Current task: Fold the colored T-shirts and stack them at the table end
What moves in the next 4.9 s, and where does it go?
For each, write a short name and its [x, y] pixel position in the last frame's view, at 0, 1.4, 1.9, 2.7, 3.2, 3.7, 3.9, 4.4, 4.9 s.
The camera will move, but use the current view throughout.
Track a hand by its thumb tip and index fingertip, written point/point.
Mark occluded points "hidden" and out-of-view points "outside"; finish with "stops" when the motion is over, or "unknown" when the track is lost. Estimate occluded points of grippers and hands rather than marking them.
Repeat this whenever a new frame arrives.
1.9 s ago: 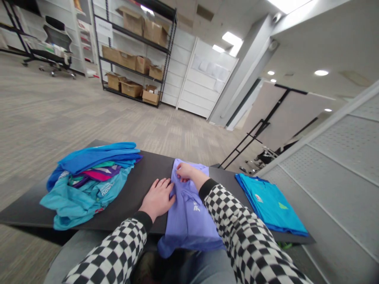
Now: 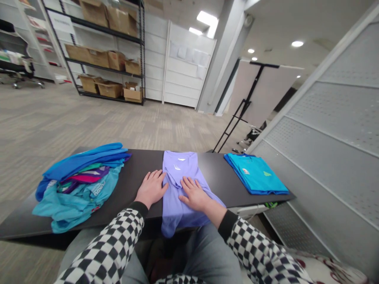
lavender T-shirt with colorful print: [183, 190] [188, 197] [187, 192] [186, 193] [186, 194] [186, 195] [185, 194] [185, 191] [185, 189]
left hand: [166, 183]/[166, 174] [194, 187]/[200, 175] [198, 190]/[200, 192] [193, 189]/[198, 180] [192, 184]/[198, 178] [187, 179]/[193, 178] [176, 178]/[179, 173] [166, 184]/[171, 176] [167, 185]/[171, 176]
right hand: [180, 197]/[179, 181] [211, 258]/[204, 256] [201, 225]/[205, 230] [203, 222]/[204, 226] [199, 232]/[200, 238] [211, 198]/[209, 195] [206, 197]/[204, 189] [212, 192]/[209, 185] [199, 169]/[199, 169]

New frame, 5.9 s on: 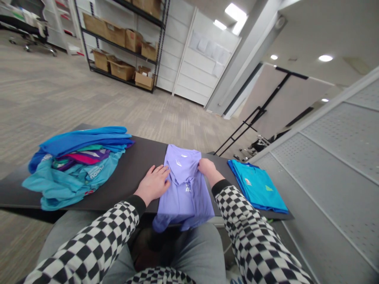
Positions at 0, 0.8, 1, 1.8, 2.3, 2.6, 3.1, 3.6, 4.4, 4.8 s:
left hand: [167, 180]/[172, 171] [168, 180]/[171, 171] [167, 180]/[172, 171] [166, 180]/[171, 171] [165, 169]/[167, 168] [178, 159]/[176, 151] [171, 157]/[169, 149] [168, 157]/[168, 148] [169, 153]/[168, 145] [154, 163]/[156, 157]
right hand: [200, 167]/[199, 167] [203, 161]/[204, 164] [201, 162]/[201, 164] [191, 162]/[197, 156] [191, 163]/[197, 157] [190, 163]/[197, 157] [190, 163]/[197, 157] [189, 163]/[193, 156] [193, 161]/[200, 156] [232, 221]/[226, 220]

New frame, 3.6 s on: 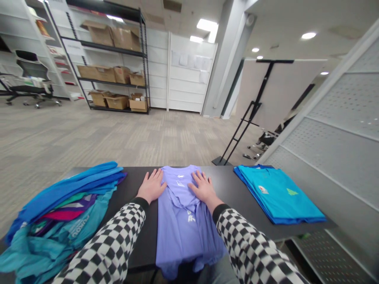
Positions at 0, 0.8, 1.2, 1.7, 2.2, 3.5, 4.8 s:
lavender T-shirt with colorful print: [185, 215] [183, 211] [186, 212] [186, 212] [187, 221] [191, 269] [186, 227]
left hand: [165, 182]/[164, 171] [165, 178]/[162, 169] [147, 195]/[149, 187] [158, 279]/[158, 262] unknown
right hand: [190, 184]/[193, 173] [192, 180]/[200, 171] [253, 256]/[246, 252] [215, 265]/[212, 254] outside outside [213, 209]/[213, 208]

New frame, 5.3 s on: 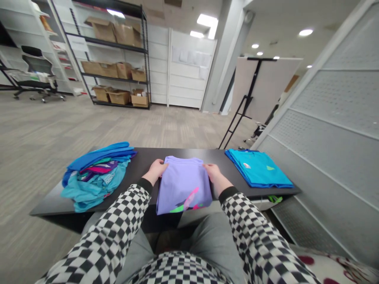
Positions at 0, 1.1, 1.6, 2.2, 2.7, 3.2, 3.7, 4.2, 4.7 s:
lavender T-shirt with colorful print: [184, 185] [184, 182] [184, 182] [184, 183] [184, 184] [187, 222] [181, 198] [182, 195] [188, 184]
left hand: [169, 165]/[164, 162] [161, 166]/[160, 165] [157, 222]/[161, 211] [158, 209]/[167, 200] [156, 210]/[165, 203] [145, 214]/[151, 210] [161, 176]/[161, 181] [163, 167]/[162, 171] [162, 160]/[161, 161]
right hand: [200, 165]/[203, 166] [209, 169]/[210, 168] [213, 208]/[218, 212] [205, 215]/[201, 201] [209, 207]/[204, 202] [233, 219]/[225, 215] [205, 179]/[205, 182] [202, 167]/[202, 172] [197, 156]/[199, 160]

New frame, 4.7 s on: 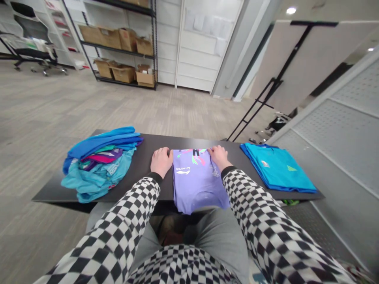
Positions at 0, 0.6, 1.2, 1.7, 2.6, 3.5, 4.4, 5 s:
lavender T-shirt with colorful print: [198, 178] [201, 177] [207, 172] [214, 178] [227, 170] stops
left hand: [171, 151]/[170, 152] [168, 152]/[169, 150] [165, 152]/[167, 149] [167, 153]/[168, 150] [168, 154]/[169, 151] [169, 154]/[170, 152] [152, 182]/[156, 184] [152, 201]/[157, 200]
right hand: [209, 149]/[211, 153] [188, 158]/[200, 154] [192, 167]/[195, 155] [217, 190]/[214, 173] [228, 171]/[229, 162] [210, 185]/[210, 174] stops

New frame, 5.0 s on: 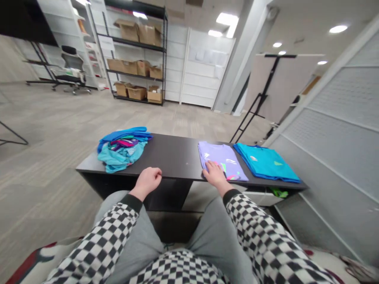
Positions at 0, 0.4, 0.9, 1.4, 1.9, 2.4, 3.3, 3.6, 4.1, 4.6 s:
lavender T-shirt with colorful print: [221, 161] [220, 161] [220, 162] [232, 166] [281, 176] [296, 120] [266, 157] stops
left hand: [160, 175]/[163, 176] [169, 191]/[172, 184] [208, 180]/[213, 178] [225, 174]/[227, 176] [257, 143]/[255, 148] [286, 115]/[284, 117] [242, 191]/[248, 193] [218, 188]/[222, 192] [170, 180]/[175, 180] [123, 143]/[125, 143]
right hand: [205, 170]/[206, 163] [214, 176]/[214, 167] [240, 186]/[234, 177] [272, 182]/[264, 179] [321, 160]/[311, 163] [330, 118]/[328, 119] [269, 202]/[270, 193] [234, 212]/[236, 201] [211, 205]/[208, 207] [195, 210]/[193, 216]

